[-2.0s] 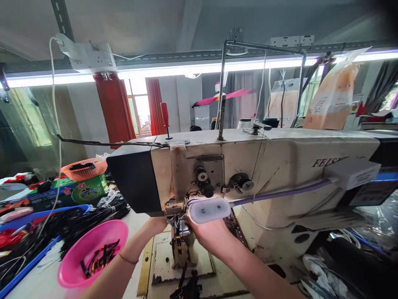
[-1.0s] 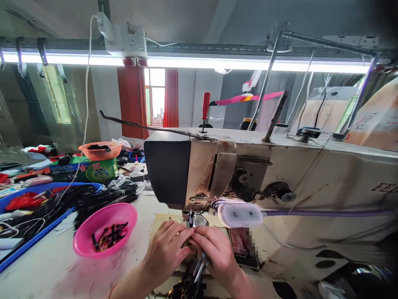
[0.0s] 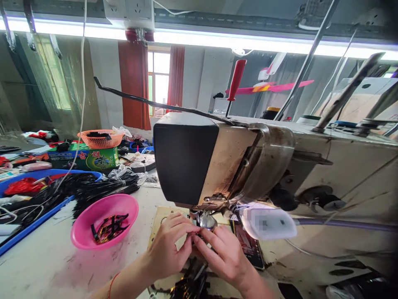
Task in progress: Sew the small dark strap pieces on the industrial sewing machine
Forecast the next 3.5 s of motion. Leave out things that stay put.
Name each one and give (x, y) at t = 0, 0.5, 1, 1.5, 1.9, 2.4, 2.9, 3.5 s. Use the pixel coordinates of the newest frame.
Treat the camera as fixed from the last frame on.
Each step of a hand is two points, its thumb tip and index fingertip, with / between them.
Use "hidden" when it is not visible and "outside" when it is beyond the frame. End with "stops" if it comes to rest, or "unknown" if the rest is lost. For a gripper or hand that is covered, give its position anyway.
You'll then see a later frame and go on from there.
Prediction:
small dark strap with gold buckle: (195, 233) (196, 234) (198, 229) (199, 224) (199, 225) (200, 234) stops
metal thread snips: (204, 277) (205, 276) (210, 260) (205, 264) (205, 254) hidden hidden hidden
left hand: (191, 234)/(204, 235) (192, 236)/(204, 235) (194, 228)/(204, 226) (194, 223)/(204, 226) (194, 221)/(199, 226) (189, 225)/(193, 229) (190, 227)/(197, 227) (191, 226)/(199, 228)
right hand: (200, 246)/(194, 239) (206, 246)/(196, 237) (212, 237)/(200, 232) (216, 244)/(200, 229) (215, 238)/(201, 224) unknown

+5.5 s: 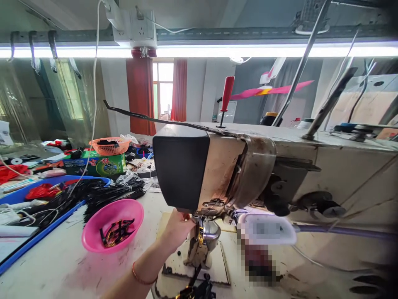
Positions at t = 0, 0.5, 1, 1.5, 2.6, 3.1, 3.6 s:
left hand: (206, 213)/(206, 209) (200, 228)/(202, 231) (198, 226)/(199, 228) (201, 226)/(197, 228) (194, 231)/(203, 234) (194, 233)/(204, 236) (192, 234)/(203, 235)

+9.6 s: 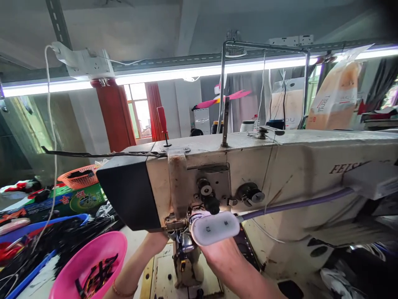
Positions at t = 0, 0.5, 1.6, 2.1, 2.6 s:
small dark strap with gold buckle: hidden hidden (182, 269) (184, 258) (185, 248)
metal thread snips: hidden hidden (204, 293) (203, 283) (202, 274)
right hand: (193, 234)/(183, 228) (196, 233)/(184, 224) (186, 287)/(181, 260) (185, 275)/(183, 254) (189, 264)/(186, 244)

